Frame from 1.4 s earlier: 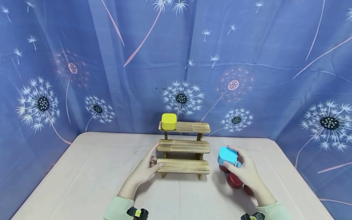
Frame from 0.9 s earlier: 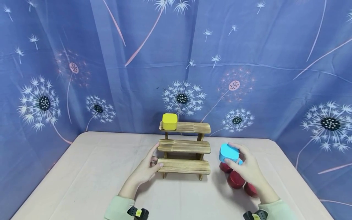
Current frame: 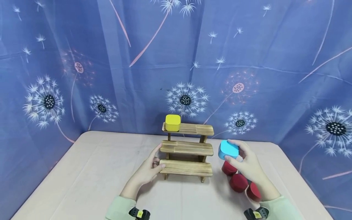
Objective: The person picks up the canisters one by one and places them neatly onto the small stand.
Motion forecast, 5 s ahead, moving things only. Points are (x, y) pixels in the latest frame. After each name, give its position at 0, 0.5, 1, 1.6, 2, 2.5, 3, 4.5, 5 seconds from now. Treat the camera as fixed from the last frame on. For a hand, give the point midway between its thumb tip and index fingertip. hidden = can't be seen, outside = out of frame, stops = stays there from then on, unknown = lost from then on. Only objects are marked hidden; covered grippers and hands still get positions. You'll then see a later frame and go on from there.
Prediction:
blue square canister: (229, 150) (225, 145) (222, 140) (219, 136) (218, 132) (214, 131) (210, 128) (197, 125) (195, 124)
right hand: (229, 149) (226, 143) (223, 136) (219, 133) (218, 129) (214, 128) (211, 125) (198, 121) (196, 121)

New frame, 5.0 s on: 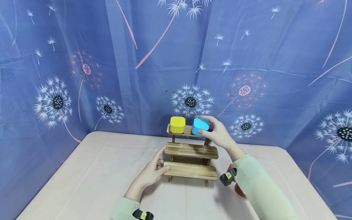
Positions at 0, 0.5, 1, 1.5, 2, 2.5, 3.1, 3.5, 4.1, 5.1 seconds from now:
right hand: (201, 123) (203, 123) (203, 126) (202, 128) (201, 128) (201, 127) (200, 128) (200, 127) (199, 127) (208, 128)

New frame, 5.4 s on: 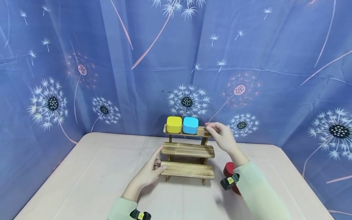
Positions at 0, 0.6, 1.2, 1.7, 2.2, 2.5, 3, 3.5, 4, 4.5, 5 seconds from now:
right hand: (208, 128) (218, 130) (222, 140) (231, 146) (239, 152) (242, 155) (246, 159) (249, 163) (250, 166) (251, 169) (251, 172)

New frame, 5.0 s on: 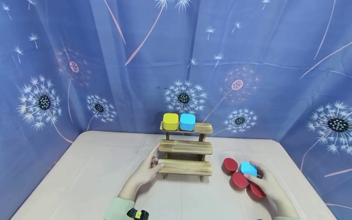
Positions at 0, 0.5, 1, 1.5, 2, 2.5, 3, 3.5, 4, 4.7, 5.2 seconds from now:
blue square canister: (248, 170) (248, 170) (248, 170) (249, 169) (249, 169) (250, 168) (249, 166) (251, 163) (252, 160) (249, 157) (246, 155)
right hand: (249, 168) (250, 168) (251, 168) (252, 168) (252, 167) (254, 165) (253, 163) (256, 160) (258, 156) (255, 154) (251, 152)

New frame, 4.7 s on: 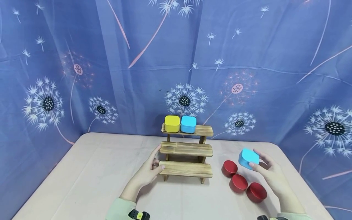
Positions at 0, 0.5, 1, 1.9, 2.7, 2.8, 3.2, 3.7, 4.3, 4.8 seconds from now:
blue square canister: (249, 159) (246, 156) (243, 153) (235, 146) (228, 139) (227, 139) (223, 136) (219, 134) (215, 132) (212, 130)
right hand: (254, 156) (251, 154) (248, 150) (240, 143) (233, 136) (232, 135) (228, 133) (224, 130) (220, 128) (217, 127)

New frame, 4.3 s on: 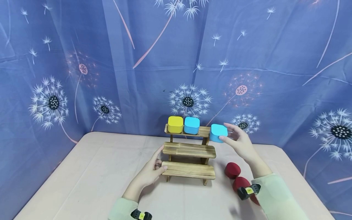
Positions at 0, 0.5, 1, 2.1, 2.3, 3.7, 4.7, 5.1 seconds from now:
blue square canister: (218, 133) (216, 131) (213, 130) (210, 127) stops
right hand: (224, 130) (221, 128) (218, 128) (215, 125) (215, 125) (223, 141) (231, 153) (234, 157)

